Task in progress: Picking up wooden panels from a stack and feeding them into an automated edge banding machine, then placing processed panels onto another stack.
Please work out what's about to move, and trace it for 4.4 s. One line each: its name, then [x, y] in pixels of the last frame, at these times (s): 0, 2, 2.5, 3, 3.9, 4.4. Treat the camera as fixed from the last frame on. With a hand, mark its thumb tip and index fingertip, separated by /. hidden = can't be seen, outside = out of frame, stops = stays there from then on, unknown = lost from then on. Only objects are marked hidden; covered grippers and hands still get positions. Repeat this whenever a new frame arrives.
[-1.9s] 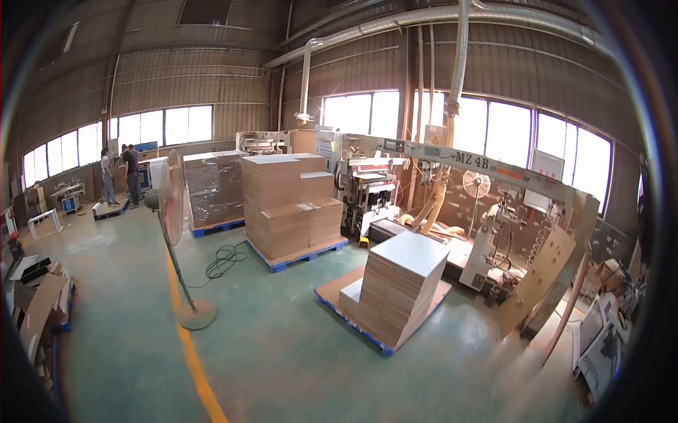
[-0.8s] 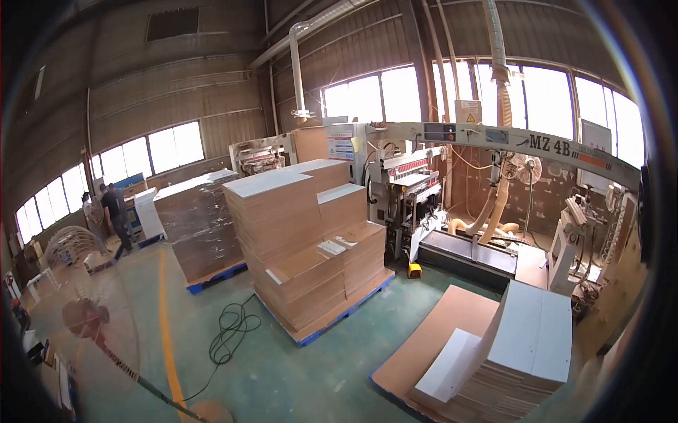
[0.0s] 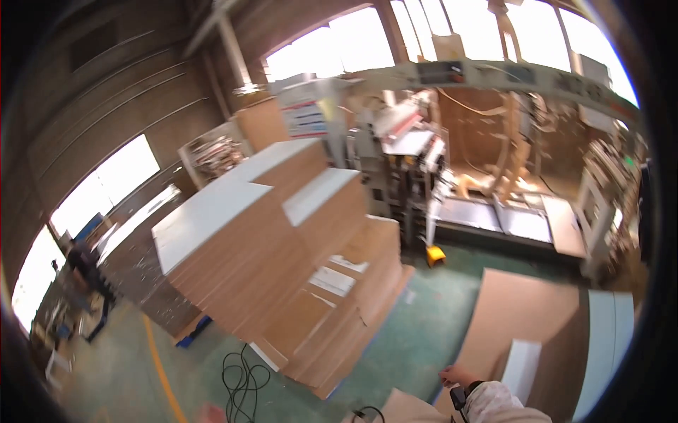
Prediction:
white laminated wooden panel: [207, 220] [211, 238] [222, 221] [270, 190] [403, 157] [403, 142]
left hand: [210, 413]/[212, 409] [146, 310]/[145, 321] unknown
right hand: [438, 372]/[439, 377] [269, 218]/[264, 206] [247, 211]/[244, 230] [306, 185]/[301, 191] [428, 154]/[425, 157] [419, 151]/[424, 151]

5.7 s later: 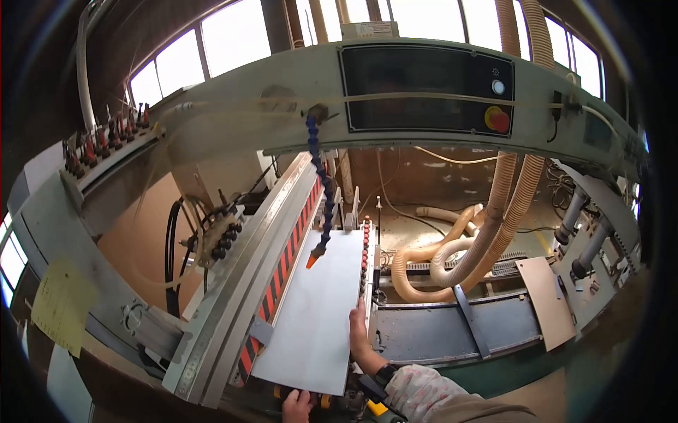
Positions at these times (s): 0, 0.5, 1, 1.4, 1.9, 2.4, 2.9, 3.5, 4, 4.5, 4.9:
white laminated wooden panel: hidden hidden hidden hidden hidden hidden hidden [334, 302] [339, 303] [463, 323] [518, 398]
white laminated wooden panel: [316, 312] [312, 317] [311, 318] [315, 316] [329, 312] [339, 301] [329, 298] [332, 283] [335, 285] [338, 279] [338, 279]
left hand: [306, 391]/[311, 388] [292, 410]/[303, 406] outside outside outside [348, 326]/[328, 324] [340, 318]/[324, 317] [325, 297]/[316, 294] [334, 307]/[324, 306] [324, 310]/[307, 307] [403, 407]/[390, 396]
right hand: [352, 311]/[360, 300] [344, 307]/[362, 294] [346, 306]/[362, 294] [345, 308]/[361, 296] [443, 369]/[440, 373] [443, 372]/[437, 374] [390, 367]/[384, 368] [346, 295]/[333, 309] [334, 296]/[330, 300] [453, 347]/[442, 346] [503, 421]/[499, 416]

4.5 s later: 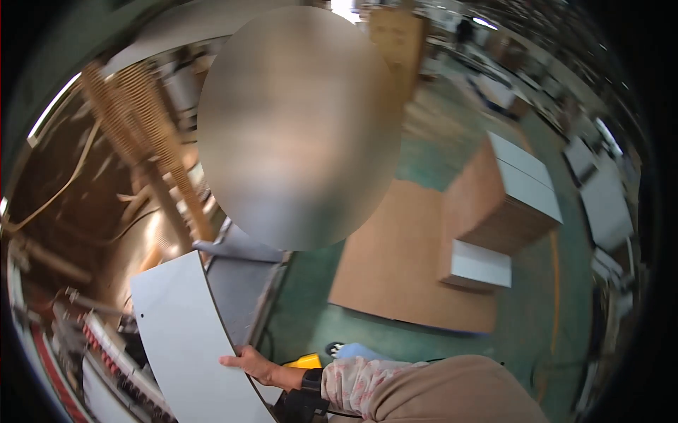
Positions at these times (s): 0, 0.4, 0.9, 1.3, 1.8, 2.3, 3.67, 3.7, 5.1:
white laminated wooden panel: [191, 344] [354, 293] [464, 290] [482, 280] [485, 270] [480, 269] hidden hidden hidden
left hand: outside outside/[263, 421] [421, 315]/[412, 313] [450, 280]/[446, 280] [448, 276]/[446, 273] [439, 289]/[428, 292] unknown
right hand: [221, 359]/[218, 360] [375, 317]/[364, 314] [473, 310]/[470, 307] [486, 300]/[484, 300] [481, 288]/[482, 288] [475, 303]/[470, 305] unknown

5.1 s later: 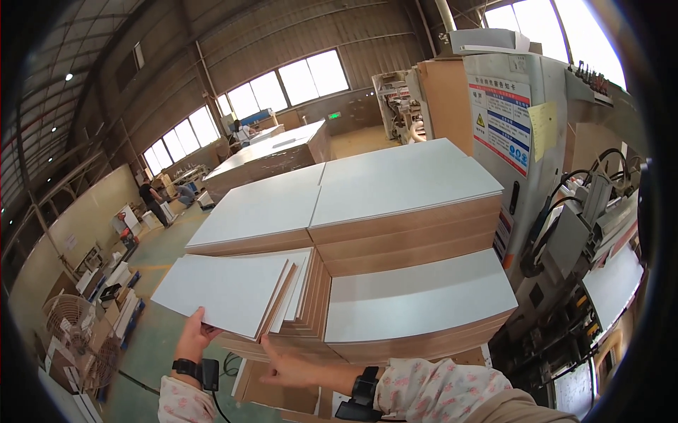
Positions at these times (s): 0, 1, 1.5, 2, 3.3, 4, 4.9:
white laminated wooden panel: [222, 293] [234, 285] [304, 289] [561, 331] [617, 289] [629, 279] [625, 276]
white laminated wooden panel: [278, 299] [311, 265] hidden hidden hidden hidden hidden
left hand: [199, 306]/[211, 309] [224, 308]/[240, 309] [187, 343]/[181, 332] [382, 383]/[366, 364] [598, 307]/[590, 313] [599, 312]/[594, 315] [606, 310]/[604, 314]
right hand: [265, 377]/[268, 334] [291, 293]/[286, 293] [396, 310]/[383, 308] [592, 363]/[585, 350] [619, 308]/[626, 303] unknown

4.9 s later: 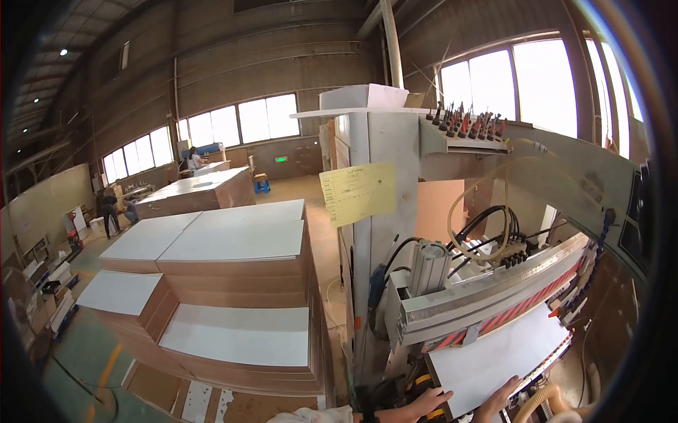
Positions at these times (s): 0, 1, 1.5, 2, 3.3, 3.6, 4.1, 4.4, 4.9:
white laminated wooden panel: [497, 355] [497, 355] [497, 355] [497, 355] [497, 355] [497, 355] [496, 355] [497, 368] [497, 371]
white laminated wooden panel: [498, 357] [504, 362] [509, 355] [518, 365] [517, 357] [524, 347] [526, 345] [520, 354] [518, 354]
left hand: [454, 394]/[457, 397] [455, 402]/[461, 393] [437, 393]/[442, 389] outside [500, 377]/[496, 366] [511, 354]/[509, 345] [513, 351]/[513, 343] [502, 376]/[502, 365] [502, 374]/[506, 361]
right hand: [516, 378]/[521, 378] [499, 357]/[500, 349] [506, 376]/[514, 379] outside outside [491, 398]/[483, 396] [517, 363]/[502, 365] [515, 367]/[507, 366] [517, 368]/[505, 365]

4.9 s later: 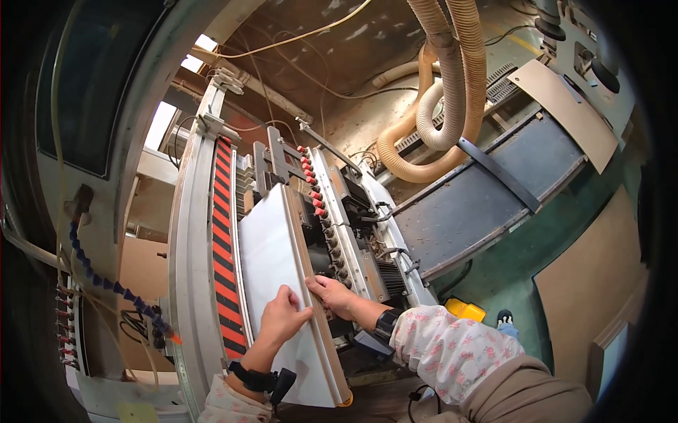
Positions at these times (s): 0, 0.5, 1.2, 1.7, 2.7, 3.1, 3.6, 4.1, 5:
white laminated wooden panel: [281, 291] [268, 288] [249, 294] [264, 256] hidden hidden hidden hidden hidden
white laminated wooden panel: hidden [293, 295] [290, 292] [400, 258] hidden hidden hidden hidden hidden
left hand: [308, 309]/[290, 305] [283, 313]/[284, 283] [253, 325]/[252, 308] [292, 318]/[291, 304] [576, 350]/[572, 335] [603, 351]/[604, 344] [612, 330]/[608, 327] [616, 326]/[611, 329] [581, 347]/[573, 337]
right hand: [307, 278]/[304, 288] [294, 275]/[301, 265] [289, 270]/[292, 265] [425, 279]/[418, 271] unknown

